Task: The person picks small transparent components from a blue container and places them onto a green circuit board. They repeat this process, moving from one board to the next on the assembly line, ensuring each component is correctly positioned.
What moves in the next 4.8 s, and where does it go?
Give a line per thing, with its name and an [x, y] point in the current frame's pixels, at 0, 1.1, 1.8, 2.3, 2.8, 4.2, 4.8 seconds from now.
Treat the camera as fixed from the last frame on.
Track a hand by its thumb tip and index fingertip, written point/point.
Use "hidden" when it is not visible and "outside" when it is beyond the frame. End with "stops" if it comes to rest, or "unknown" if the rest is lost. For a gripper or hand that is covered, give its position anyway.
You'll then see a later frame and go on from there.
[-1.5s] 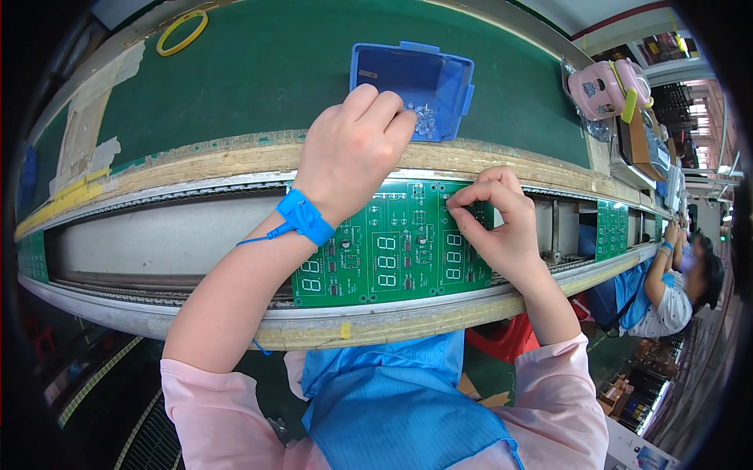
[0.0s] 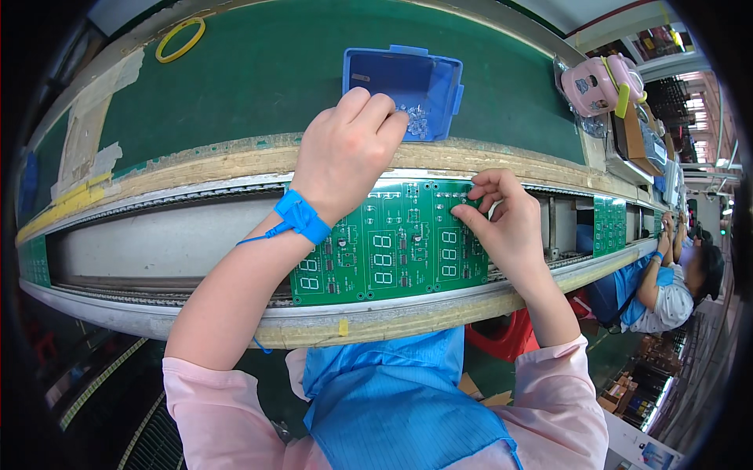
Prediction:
right hand: [460, 209]/[475, 183] [413, 192]/[405, 182] [416, 195]/[414, 186] [415, 195]/[414, 187] [418, 187]/[419, 171] [402, 185]/[388, 179] [411, 193]/[402, 185]

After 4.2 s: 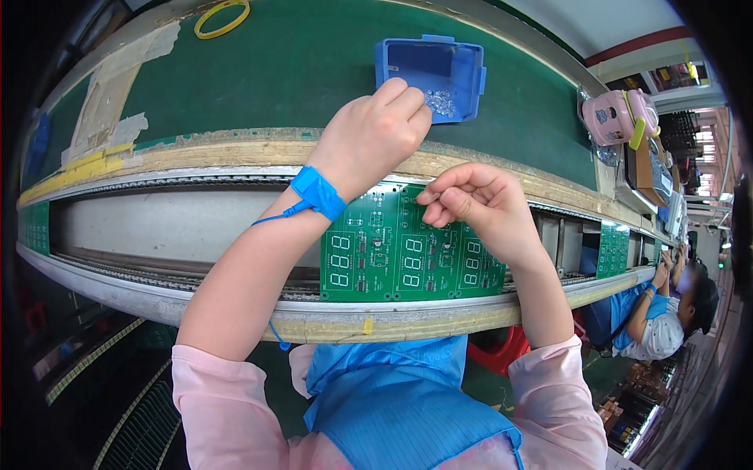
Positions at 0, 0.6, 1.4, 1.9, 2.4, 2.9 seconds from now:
blue plastic container: [429, 80] [429, 80] [429, 80] [429, 80] [457, 97] [462, 105]
left hand: [402, 131]/[419, 112] [400, 130]/[420, 111] [400, 130]/[421, 110] [408, 132]/[436, 109] [434, 150]/[473, 119] [419, 132]/[473, 99]
right hand: [438, 193]/[425, 186] [446, 202]/[438, 193] [439, 202]/[437, 193] [435, 206]/[431, 190] [454, 158]/[455, 143] [461, 143]/[455, 140]

